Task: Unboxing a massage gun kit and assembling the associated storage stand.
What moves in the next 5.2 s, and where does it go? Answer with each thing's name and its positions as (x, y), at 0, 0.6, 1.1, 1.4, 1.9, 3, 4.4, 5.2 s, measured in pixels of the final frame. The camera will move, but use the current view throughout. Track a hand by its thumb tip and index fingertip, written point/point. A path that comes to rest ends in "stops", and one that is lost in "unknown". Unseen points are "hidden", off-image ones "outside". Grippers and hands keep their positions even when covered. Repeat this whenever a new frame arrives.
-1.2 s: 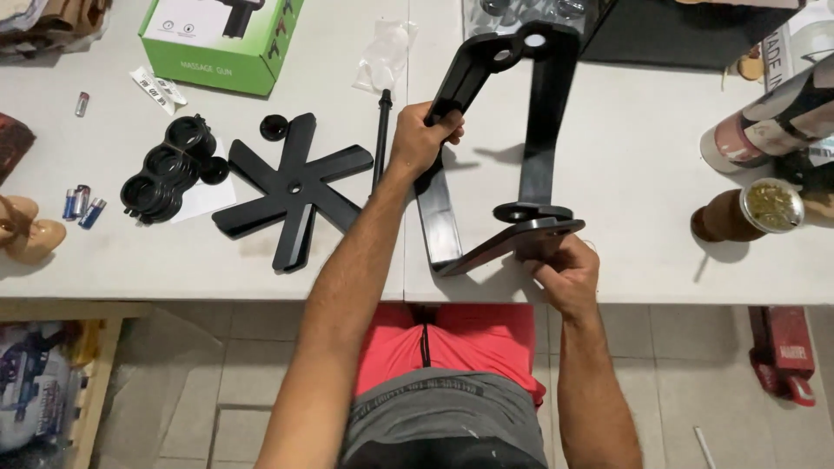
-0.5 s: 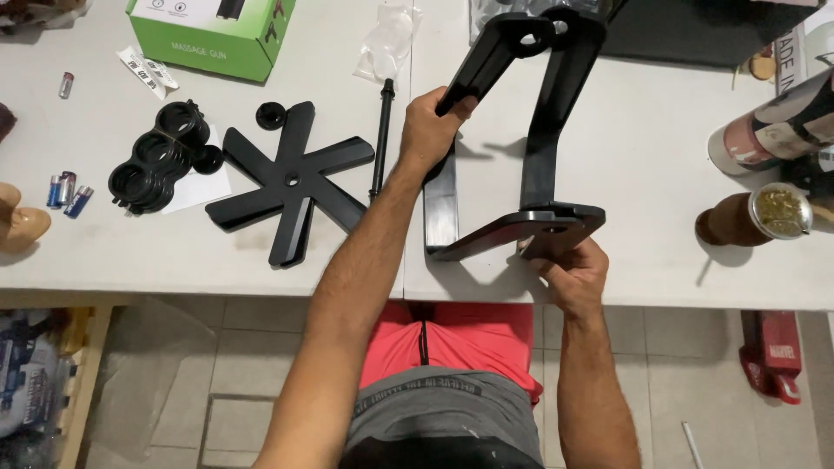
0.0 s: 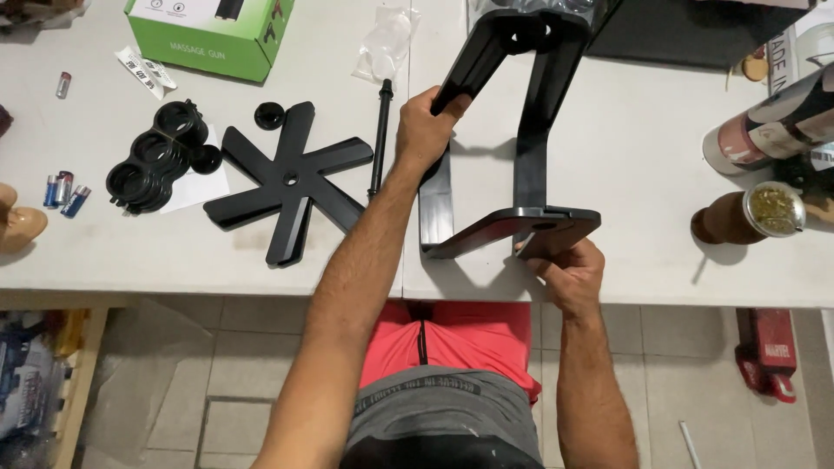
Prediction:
left hand: (468, 98)/(459, 117) (469, 95)/(461, 110) (464, 95)/(458, 94) (463, 96)/(457, 89) (462, 97)/(458, 91) (476, 52)/(520, 39) (522, 41)/(527, 17) (517, 40)/(518, 14)
right hand: (523, 260)/(542, 257) (527, 261)/(538, 254) (526, 262)/(535, 254) (527, 261)/(534, 255) (528, 264)/(537, 254) (529, 256)/(542, 253) (522, 262)/(554, 212) (517, 218)/(548, 194)

